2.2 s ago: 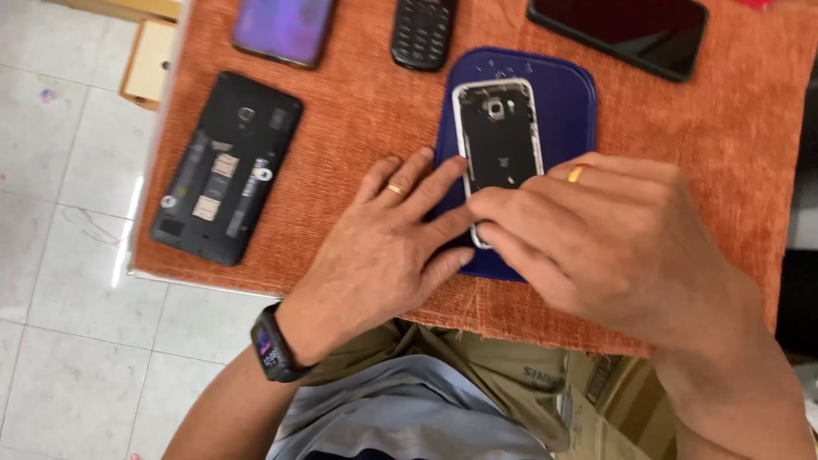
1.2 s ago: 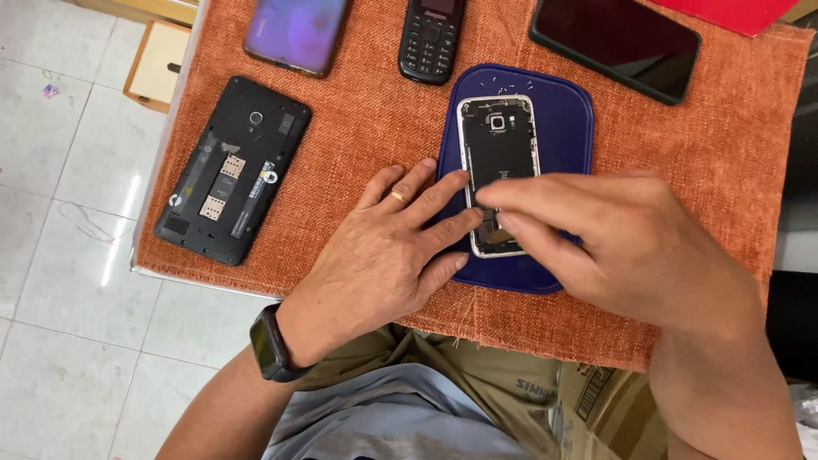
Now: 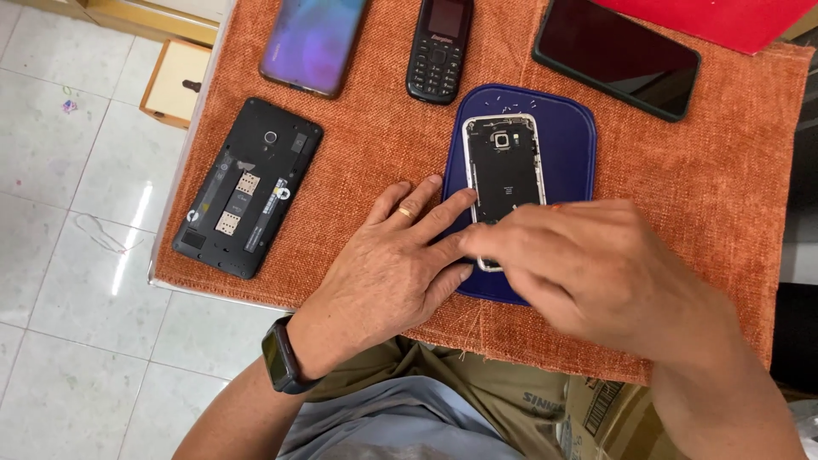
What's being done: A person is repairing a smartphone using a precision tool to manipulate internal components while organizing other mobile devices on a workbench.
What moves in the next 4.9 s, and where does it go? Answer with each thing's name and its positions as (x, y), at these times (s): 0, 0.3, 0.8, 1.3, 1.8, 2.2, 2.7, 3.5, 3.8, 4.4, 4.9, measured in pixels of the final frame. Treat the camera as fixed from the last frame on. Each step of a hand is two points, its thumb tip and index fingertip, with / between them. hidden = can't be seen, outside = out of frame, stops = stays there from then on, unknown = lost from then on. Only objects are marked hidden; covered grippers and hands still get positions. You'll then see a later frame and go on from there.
right hand: (498, 246)/(470, 247) (495, 234)/(482, 230) (504, 245)/(475, 238) (502, 247)/(470, 250) (507, 240)/(472, 241) (506, 236)/(479, 238) (498, 260)/(468, 256) (491, 254)/(466, 243) (492, 249)/(466, 238) (493, 256)/(467, 251) (521, 252)/(468, 253)

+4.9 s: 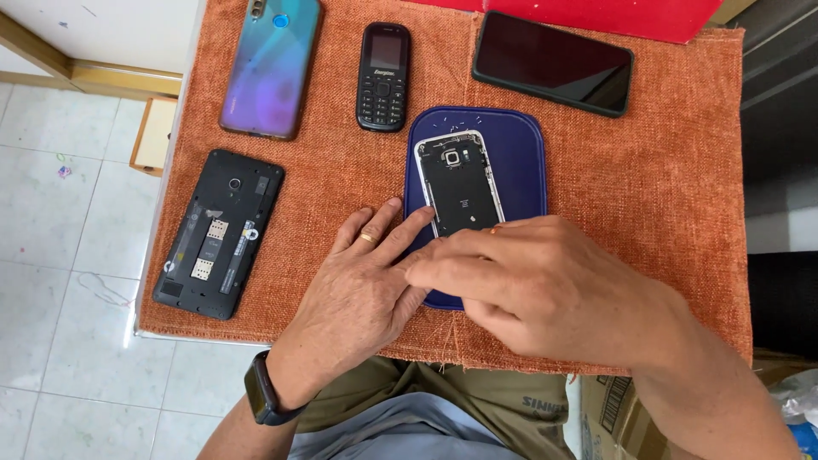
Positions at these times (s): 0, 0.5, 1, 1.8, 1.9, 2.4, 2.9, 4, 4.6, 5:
left hand: (436, 279)/(434, 249) (435, 281)/(437, 248) (431, 281)/(437, 245) (435, 281)/(440, 246) (436, 283)/(441, 246) (426, 285)/(435, 234) (422, 276)/(423, 221) (427, 273)/(436, 235) (426, 277)/(432, 258) (428, 280)/(446, 248)
right hand: (469, 262)/(415, 269) (441, 264)/(412, 261) (445, 278)/(405, 274) (451, 267)/(414, 263) (451, 271)/(411, 273) (457, 251)/(420, 245) (443, 270)/(411, 267) (450, 254)/(424, 247) (453, 261)/(421, 264) (465, 278)/(427, 285)

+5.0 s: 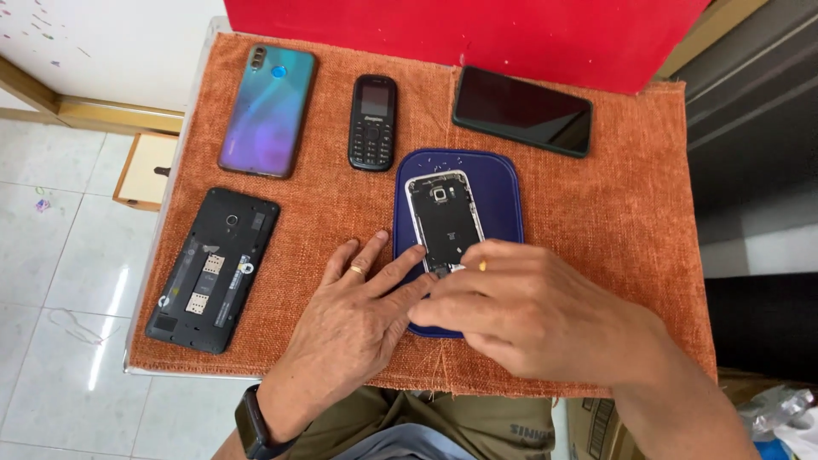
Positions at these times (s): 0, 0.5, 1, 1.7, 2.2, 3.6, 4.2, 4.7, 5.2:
left hand: (416, 307)/(432, 275) (417, 306)/(426, 283) (412, 308)/(424, 287) (413, 311)/(420, 276) (411, 311)/(423, 273) (410, 304)/(418, 283) (405, 300)/(420, 278) (411, 304)/(408, 298) (408, 299)/(409, 290)
right hand: (451, 304)/(417, 310) (435, 296)/(419, 291) (442, 307)/(404, 313) (440, 302)/(409, 304) (447, 306)/(404, 306) (435, 289)/(410, 287) (436, 294)/(409, 289) (439, 283)/(405, 280) (433, 280)/(406, 278)

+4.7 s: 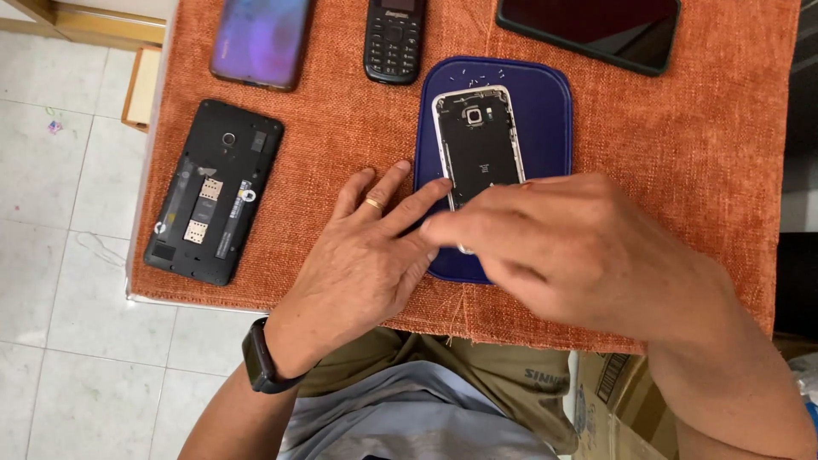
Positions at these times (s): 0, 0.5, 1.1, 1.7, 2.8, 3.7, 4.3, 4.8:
left hand: (437, 250)/(434, 243) (434, 245)/(435, 234) (435, 249)/(443, 221) (437, 249)/(443, 230) (435, 248)/(447, 228) (435, 244)/(462, 220) (424, 248)/(451, 223) (429, 258)/(452, 205)
right hand: (475, 228)/(435, 224) (469, 225)/(437, 222) (468, 228)/(427, 225) (472, 219)/(433, 221) (467, 219)/(441, 215) (480, 249)/(492, 264) (494, 254)/(453, 242) (537, 263)/(514, 239)

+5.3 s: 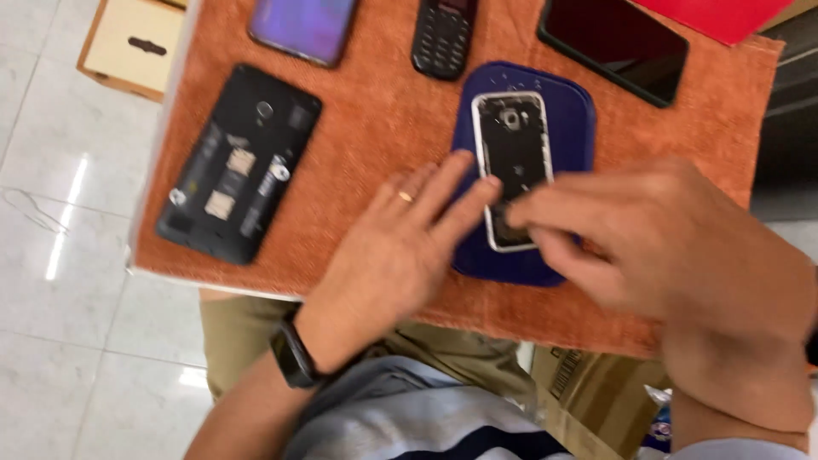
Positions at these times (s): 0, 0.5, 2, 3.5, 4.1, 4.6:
left hand: (443, 240)/(495, 191) (456, 248)/(500, 214) (465, 245)/(492, 209) (469, 265)/(501, 230) (463, 240)/(504, 203) (451, 246)/(498, 216)
right hand: (545, 217)/(518, 227) (526, 240)/(483, 221) (529, 216)/(516, 208) (534, 259)/(511, 236) (550, 216)/(522, 221) (539, 219)/(518, 215)

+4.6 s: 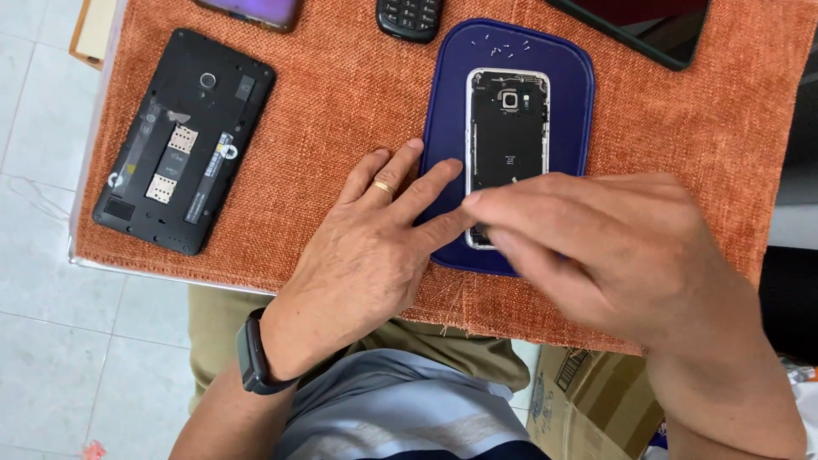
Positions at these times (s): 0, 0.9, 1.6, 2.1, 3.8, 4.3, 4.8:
gold precision screwdriver: hidden hidden (602, 147) (613, 46) hidden hidden hidden
left hand: (421, 238)/(472, 205) (422, 242)/(471, 207) (437, 233)/(460, 188) (504, 73)/(487, 52) (388, 243)/(391, 222) (393, 247)/(394, 221) (436, 289)/(458, 228)
right hand: (504, 210)/(477, 205) (501, 224)/(476, 214) (604, 120)/(603, 90) (615, 25)/outside unknown

